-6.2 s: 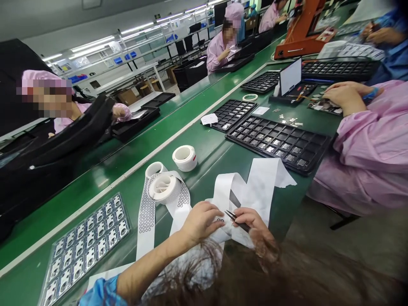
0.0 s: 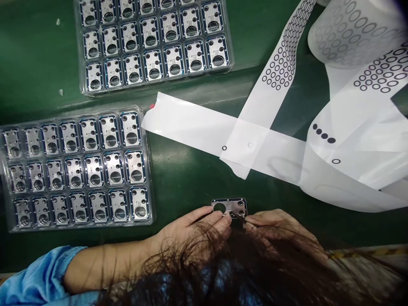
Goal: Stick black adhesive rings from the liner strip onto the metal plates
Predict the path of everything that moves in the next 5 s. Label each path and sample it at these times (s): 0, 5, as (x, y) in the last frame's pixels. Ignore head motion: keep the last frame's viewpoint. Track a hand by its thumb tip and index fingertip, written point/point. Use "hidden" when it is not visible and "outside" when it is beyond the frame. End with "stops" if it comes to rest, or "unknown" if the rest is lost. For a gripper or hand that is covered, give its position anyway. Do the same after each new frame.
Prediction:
left hand: (213, 238)/(226, 230) (23, 163)/(9, 160)

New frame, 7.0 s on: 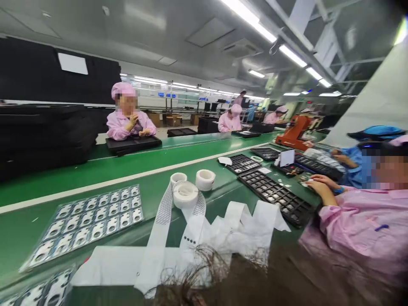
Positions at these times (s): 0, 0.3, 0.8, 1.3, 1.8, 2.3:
black tweezers: hidden hidden hidden (221, 213) (214, 210) (213, 210)

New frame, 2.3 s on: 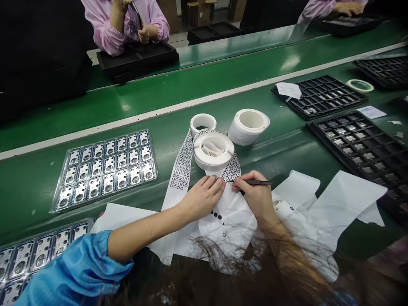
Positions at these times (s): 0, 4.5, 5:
left hand: (216, 193)/(223, 184) outside outside

